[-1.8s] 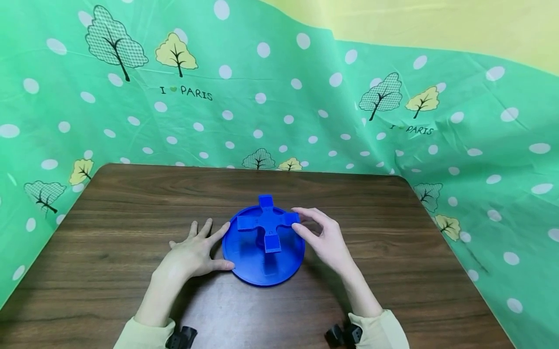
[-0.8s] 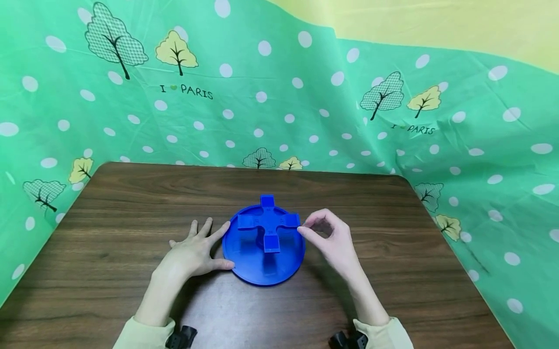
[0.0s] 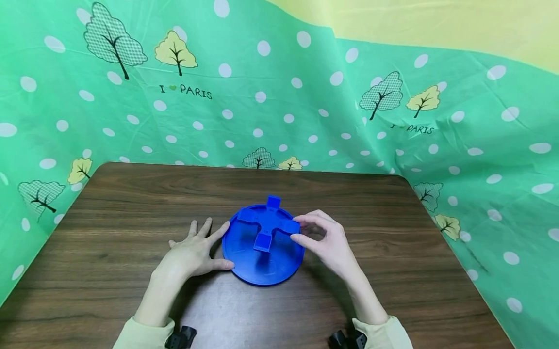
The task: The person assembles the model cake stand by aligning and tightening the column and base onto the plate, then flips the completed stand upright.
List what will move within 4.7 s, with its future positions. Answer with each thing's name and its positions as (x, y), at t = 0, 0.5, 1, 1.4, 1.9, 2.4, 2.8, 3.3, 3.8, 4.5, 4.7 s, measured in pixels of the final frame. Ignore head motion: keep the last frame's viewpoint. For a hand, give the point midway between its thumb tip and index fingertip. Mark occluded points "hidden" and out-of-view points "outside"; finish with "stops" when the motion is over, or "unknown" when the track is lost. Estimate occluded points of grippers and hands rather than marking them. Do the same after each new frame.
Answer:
right hand: (301, 230) (299, 239) (303, 212) (296, 213) (299, 230) (297, 238) (302, 210) (291, 206) (302, 219) (303, 229) (304, 230)

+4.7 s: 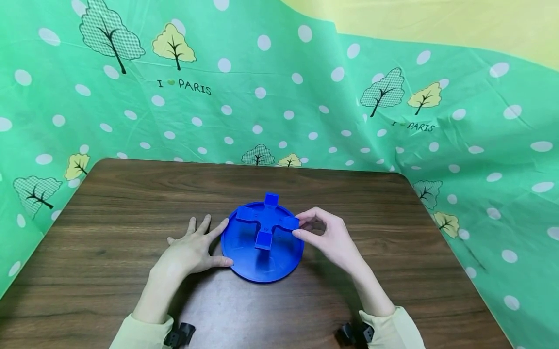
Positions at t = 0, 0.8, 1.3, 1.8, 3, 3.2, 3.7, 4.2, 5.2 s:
blue cross-shaped base: (268, 218) (268, 218) (268, 218) (268, 218) (268, 215) (269, 214) (274, 213) (277, 216) (276, 233)
round blue plate with column: (262, 243) (262, 243) (262, 243) (262, 243) (264, 240) (264, 237) (268, 225) (271, 210) (276, 190)
right hand: (303, 227) (313, 212) (312, 219) (306, 230) (307, 228) (308, 225) (310, 212) (318, 201) (323, 195)

